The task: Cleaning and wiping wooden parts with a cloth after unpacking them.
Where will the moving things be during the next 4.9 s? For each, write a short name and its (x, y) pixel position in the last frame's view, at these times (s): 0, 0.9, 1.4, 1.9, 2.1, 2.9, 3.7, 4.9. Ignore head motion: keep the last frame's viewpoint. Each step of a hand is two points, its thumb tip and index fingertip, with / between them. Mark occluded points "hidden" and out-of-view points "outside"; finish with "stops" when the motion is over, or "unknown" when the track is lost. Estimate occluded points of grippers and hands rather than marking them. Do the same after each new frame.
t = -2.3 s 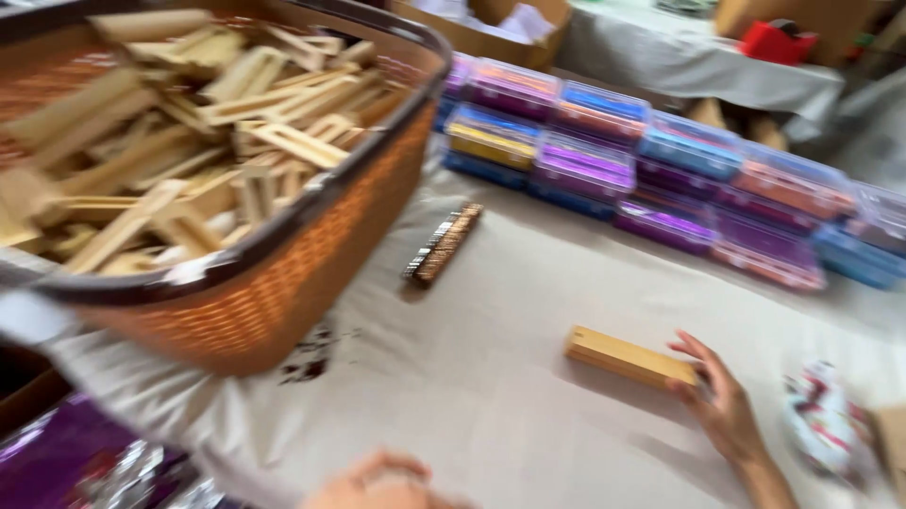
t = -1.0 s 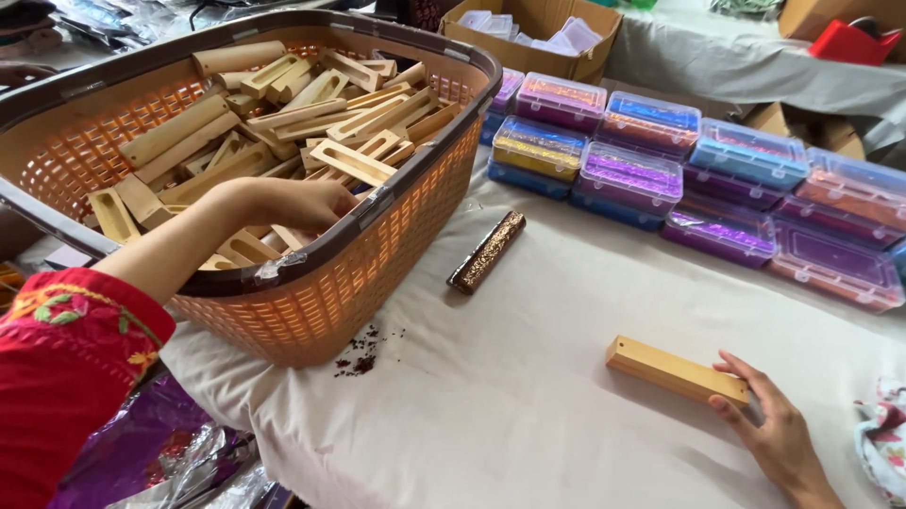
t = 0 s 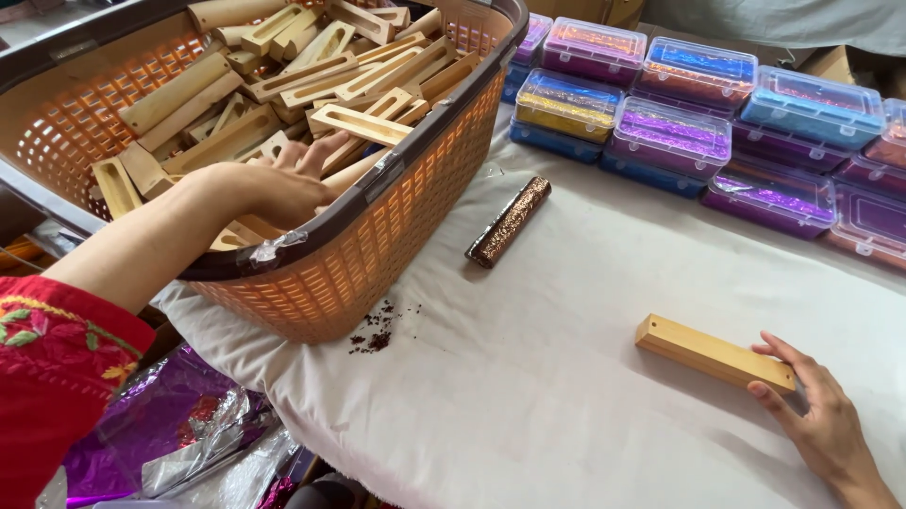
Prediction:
copper and silver foil sheet: hidden hidden hidden hidden hidden outside (781, 349) (751, 341)
left hand: (327, 217)/(364, 202) (314, 103)/(275, 33) (600, 449)/(637, 291) outside outside outside (771, 251)/(777, 236) (713, 220)/(711, 209)
right hand: (750, 386)/(767, 337) (741, 382)/(759, 331) (785, 380)/(807, 325) outside outside outside (825, 271)/(804, 247) (867, 243)/(858, 255)

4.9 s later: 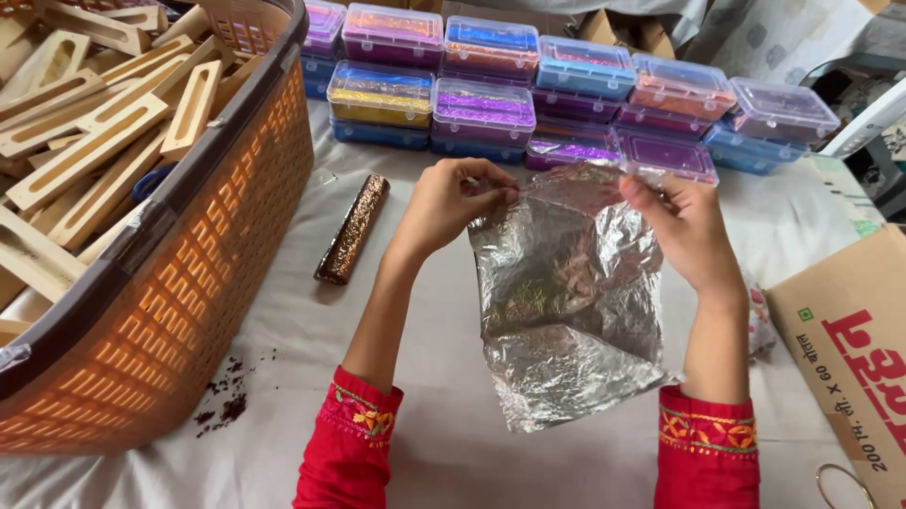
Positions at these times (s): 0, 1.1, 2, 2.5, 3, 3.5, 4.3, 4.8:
copper and silver foil sheet: (569, 297) (536, 291) (531, 244) (539, 235) (538, 312) (609, 278) (547, 289) (529, 304)
left hand: (514, 194)/(511, 184) (547, 230)/(527, 140) (455, 147)/(459, 137) (453, 152)/(454, 145) (494, 193)/(500, 179) (545, 232)/(545, 162) (464, 183)/(452, 171) (519, 252)/(505, 240)
right hand: (629, 190)/(627, 200) (572, 211)/(568, 183) (611, 263)/(590, 189) (601, 235)/(606, 163) (548, 230)/(566, 160) (616, 172)/(619, 154) (594, 186)/(591, 181) (548, 218)/(555, 205)

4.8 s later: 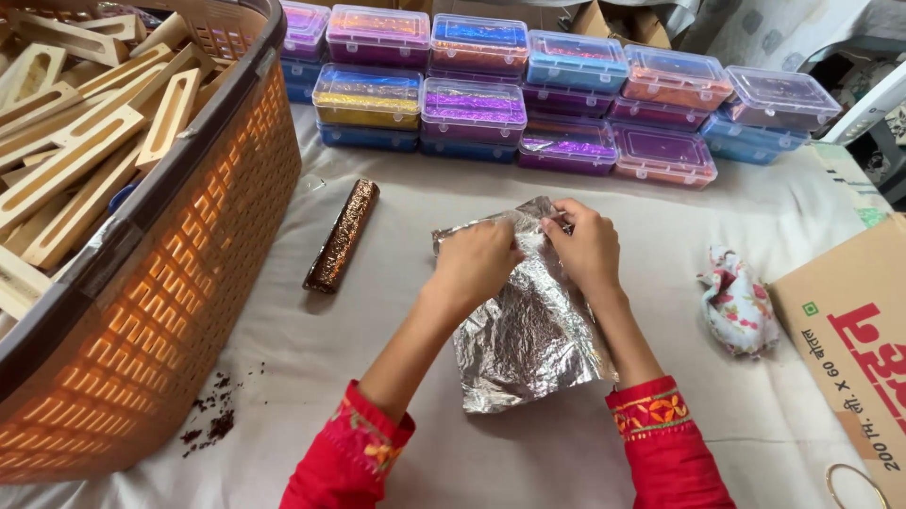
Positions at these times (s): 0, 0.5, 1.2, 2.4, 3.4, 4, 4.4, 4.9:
light wooden block: (514, 308) (514, 308) (531, 304) (512, 328) (532, 318) (520, 316) (512, 321) (515, 322)
copper and silver foil sheet: (527, 311) (493, 298) (461, 245) (522, 289) (525, 286) (529, 298) stops
left hand: (514, 259)/(500, 246) (475, 273)/(457, 251) (469, 272)/(433, 216) (505, 280)/(511, 253) (463, 270)/(503, 273) (485, 309)/(488, 278) (480, 335)/(479, 309) (479, 342)/(479, 305)
right hand: (544, 222)/(551, 208) (578, 281)/(564, 242) (555, 325)/(533, 263) (525, 333)/(500, 298) (527, 314)/(511, 293) (523, 345)/(505, 295) (519, 351)/(509, 312) (515, 353)/(507, 311)

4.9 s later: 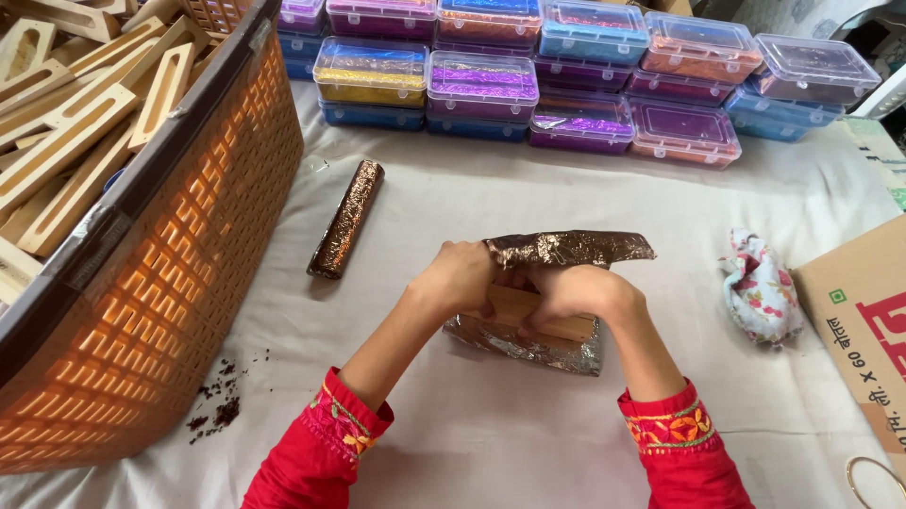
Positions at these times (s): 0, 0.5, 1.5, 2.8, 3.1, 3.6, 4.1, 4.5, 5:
copper and silver foil sheet: (545, 280) (545, 278) (543, 276) (529, 269) (531, 264) (542, 269) (542, 260) (539, 267) (532, 261)
left hand: (487, 327)/(488, 288) (486, 347)/(505, 290) (499, 315)/(511, 271) (484, 260)/(501, 246) (512, 281)/(499, 262) (506, 290)/(516, 265) (508, 286)/(515, 263) (498, 295)/(513, 266) (494, 304)/(507, 263)
right hand: (525, 338)/(516, 295) (529, 331)/(532, 287) (531, 323)/(531, 277) (549, 269)/(540, 260) (560, 269)/(538, 255) (556, 279)/(544, 253) (554, 302)/(549, 266) stops

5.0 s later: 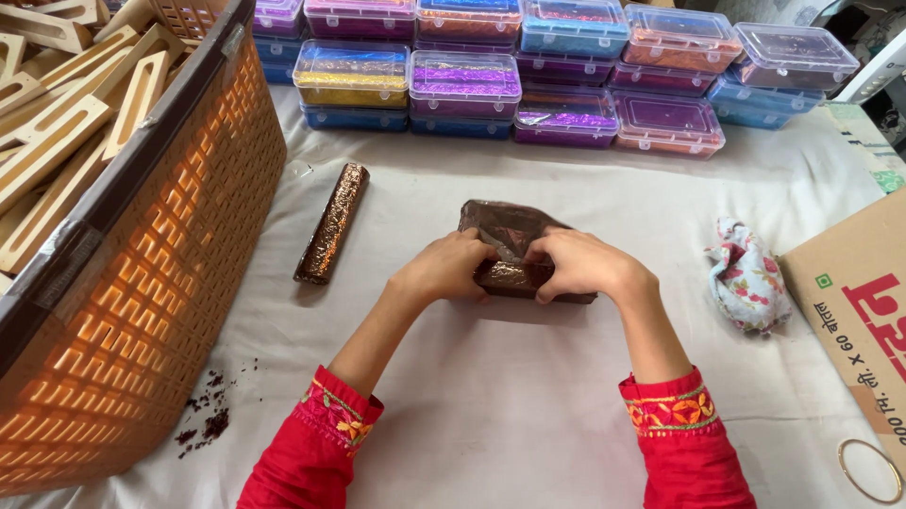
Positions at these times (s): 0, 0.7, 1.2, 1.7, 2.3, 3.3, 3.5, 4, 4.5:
copper and silver foil sheet: (518, 259) (520, 245) (518, 247) (523, 254) (526, 255) (531, 271) (532, 270) (519, 269) (511, 266)
left hand: (483, 303)/(494, 261) (488, 277)/(478, 247) (486, 278)/(478, 242) (497, 275)/(492, 242) (496, 271)/(502, 249) (488, 297)/(500, 254) (489, 294)/(499, 252) stops
right hand: (545, 301)/(533, 262) (542, 272)/(539, 255) (542, 278)/(540, 245) (544, 281)/(542, 252) (547, 274)/(541, 250) (545, 264)/(545, 256) (545, 265)/(545, 257) (521, 264)/(523, 256) (524, 259)/(532, 258)

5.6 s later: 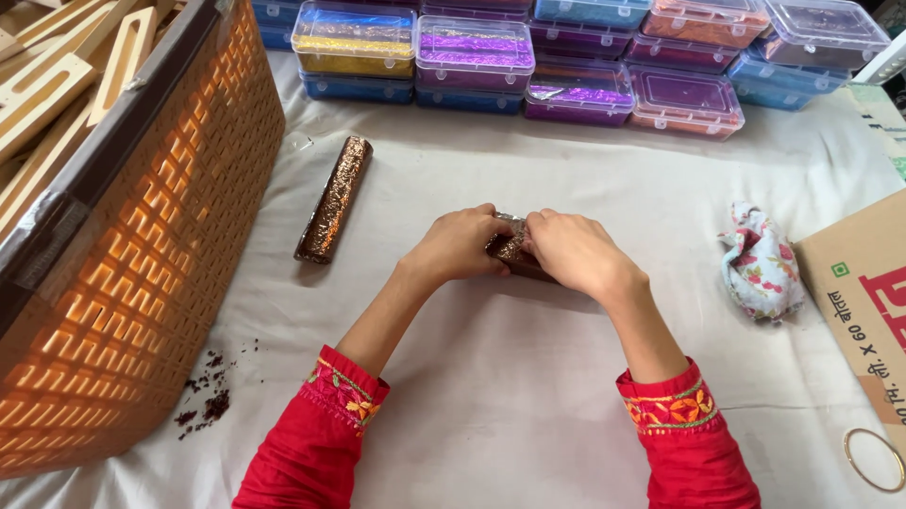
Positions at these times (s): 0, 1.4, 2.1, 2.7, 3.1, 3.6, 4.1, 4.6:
copper and silver foil sheet: (515, 249) (553, 258) (552, 255) (532, 256) (526, 255) (527, 254) (544, 256) (542, 258)
left hand: (504, 277)/(507, 238) (536, 240)/(528, 236) (528, 268)/(517, 237) (528, 268)/(517, 246) stops
right hand: (528, 238)/(541, 236) (658, 230)/(666, 230) (601, 200)/(614, 194) (550, 244)/(545, 240) (556, 243)/(556, 246) (549, 244)/(554, 245) (564, 224)/(569, 224) (548, 249)/(540, 239)

